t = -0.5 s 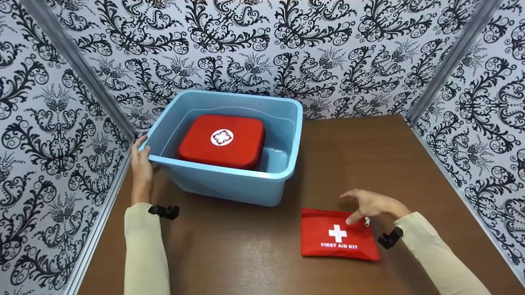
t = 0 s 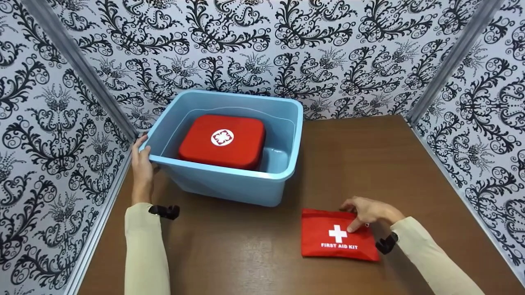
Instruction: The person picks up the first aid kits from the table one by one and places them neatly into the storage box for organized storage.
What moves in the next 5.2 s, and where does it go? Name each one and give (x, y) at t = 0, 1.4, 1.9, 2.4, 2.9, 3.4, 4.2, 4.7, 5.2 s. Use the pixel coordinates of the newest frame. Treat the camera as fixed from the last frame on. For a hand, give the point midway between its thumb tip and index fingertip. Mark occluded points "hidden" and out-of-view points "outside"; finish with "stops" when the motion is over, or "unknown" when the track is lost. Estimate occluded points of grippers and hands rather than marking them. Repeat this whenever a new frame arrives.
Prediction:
red first aid pouch with white cross: (338, 234) (340, 211) (340, 180) (307, 149) (274, 131) (244, 129) (222, 135) stops
right hand: (347, 223) (356, 203) (357, 173) (326, 144) (295, 123) (264, 118) (239, 121) (241, 120) (244, 125)

